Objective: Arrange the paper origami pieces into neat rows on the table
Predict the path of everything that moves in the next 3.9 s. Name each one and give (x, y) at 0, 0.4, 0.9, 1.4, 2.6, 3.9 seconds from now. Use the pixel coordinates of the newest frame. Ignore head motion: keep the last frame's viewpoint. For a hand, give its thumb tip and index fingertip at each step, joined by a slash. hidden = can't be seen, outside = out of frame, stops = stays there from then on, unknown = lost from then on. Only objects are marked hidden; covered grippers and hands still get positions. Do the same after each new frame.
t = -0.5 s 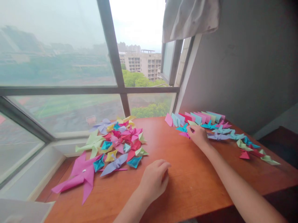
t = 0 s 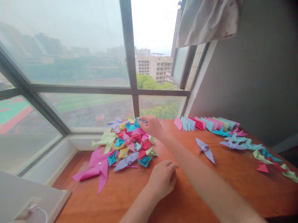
teal paper crane: (133, 127) (122, 136) stops
green paper boat: (261, 157) (261, 157) (261, 157) (261, 157) (170, 163) (129, 172)
red paper boat: (263, 168) (263, 168) (263, 168) (263, 168) (165, 165) (140, 181)
teal paper boat: (269, 155) (269, 155) (269, 155) hidden (167, 148) (165, 140)
left hand: (172, 175)/(181, 171) (173, 176)/(180, 173) (177, 175)/(187, 171) (195, 179)/(204, 173) (157, 169)/(165, 158) (181, 170)/(185, 157)
right hand: (139, 122)/(138, 124) (153, 128)/(150, 125) unknown

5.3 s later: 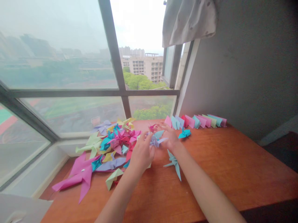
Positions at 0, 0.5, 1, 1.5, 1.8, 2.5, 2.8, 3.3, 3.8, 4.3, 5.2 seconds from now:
lavender paper crane: (155, 141) (148, 147) (141, 146) stops
light blue paper crane: (174, 162) (174, 162) (174, 162) (174, 162) (172, 162) (127, 162) (144, 168) stops
teal paper crane: (184, 133) (183, 133) (174, 132) (139, 128) stops
magenta paper crane: (153, 129) (141, 122) stops
pink paper airplane: (168, 121) (168, 121) (168, 121) (168, 121) (168, 121) (168, 121) (168, 121) (168, 121) (171, 122) (175, 122) (155, 132)
light blue paper airplane: (174, 122) (174, 122) (174, 122) (174, 122) (174, 122) (174, 122) (174, 122) (174, 122) (176, 119) (180, 120) (158, 125)
red paper airplane: (184, 120) (184, 120) (184, 120) (184, 120) (184, 120) (184, 120) (184, 120) (184, 120) (184, 118) (185, 119) (162, 118)
left hand: (152, 146)/(155, 134) (150, 151)/(155, 147) (142, 153)/(146, 149) (143, 161)/(150, 155) (144, 162)/(146, 150) (115, 181)/(119, 171) (119, 161)/(120, 152) (139, 146)/(138, 138) (146, 153)/(146, 143) (151, 163)/(154, 157) (152, 171)/(156, 165)
right hand: (161, 126)/(158, 123) (186, 127)/(187, 123) (175, 131)/(175, 131) (156, 130)/(155, 125) (174, 166)/(173, 153) (140, 160)/(135, 151) (158, 149)/(154, 144) (173, 124)/(181, 118) (177, 123)/(179, 120) (182, 123)/(181, 124) (168, 129)/(166, 130)

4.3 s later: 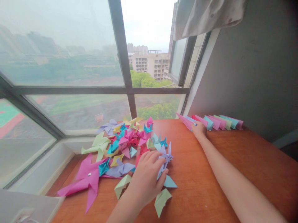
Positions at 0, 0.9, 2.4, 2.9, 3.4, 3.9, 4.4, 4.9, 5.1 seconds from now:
pink paper airplane: (186, 122) (169, 134) (111, 208) stops
light blue paper airplane: (190, 120) (170, 126) (131, 172) (150, 199) (149, 188) (144, 182) (144, 186) stops
lavender paper airplane: hidden (172, 124) (128, 158) (131, 162) (131, 162) (131, 162) (128, 161) (110, 168) (104, 174)
red paper airplane: (196, 119) (175, 119) (133, 150) stops
left hand: (165, 170)/(169, 164) (167, 181)/(172, 173) (101, 210)/(103, 191) (88, 188)/(84, 177) (88, 190)/(84, 179) (93, 190)/(89, 177) (95, 192)/(92, 179) stops
right hand: (192, 124)/(191, 125) (182, 131)/(179, 131) (146, 165)/(144, 167) (165, 194)/(162, 201) (161, 187)/(160, 193) (152, 169)/(149, 165) (138, 157)/(140, 156) (125, 162)/(122, 167) (120, 175)/(115, 178)

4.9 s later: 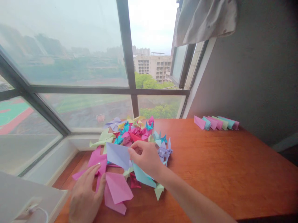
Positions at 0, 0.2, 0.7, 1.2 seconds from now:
lavender paper airplane: (118, 155) (113, 160) stops
right hand: (130, 150)/(128, 154) (126, 161)/(122, 163) (198, 130)/(199, 129) (204, 120)/(205, 122)

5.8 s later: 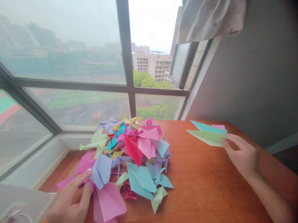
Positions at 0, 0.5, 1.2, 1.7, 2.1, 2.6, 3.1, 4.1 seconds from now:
light green paper airplane: (208, 138) (131, 155) (134, 170) stops
light blue paper airplane: (210, 129) (131, 143) (138, 141) (120, 166) stops
pink paper airplane: (218, 127) (134, 126) (138, 128) (121, 136) (122, 121) (114, 132) stops
left hand: (91, 184)/(90, 175) (87, 186)/(89, 177) (88, 186)/(90, 176) (88, 186)/(90, 177) (87, 186)/(90, 177) (87, 186)/(89, 177) (87, 186)/(89, 177) (122, 143)/(120, 136)
right hand: (224, 140)/(222, 138) (138, 158)/(138, 158) (145, 145)/(134, 143) (126, 154)/(113, 150) (130, 130)/(119, 125) (120, 124)/(113, 121) (178, 144)/(174, 142) (129, 160)/(129, 147)

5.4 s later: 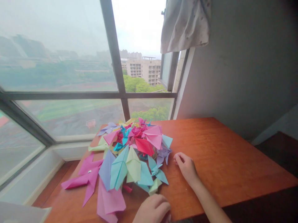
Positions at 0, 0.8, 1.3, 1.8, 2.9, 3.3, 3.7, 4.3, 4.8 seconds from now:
left hand: (165, 209)/(171, 212) (166, 203)/(170, 208) (167, 202)/(169, 208) (165, 201)/(169, 207) stops
right hand: (175, 155)/(174, 162) (174, 159)/(173, 164) (173, 161)/(171, 164) stops

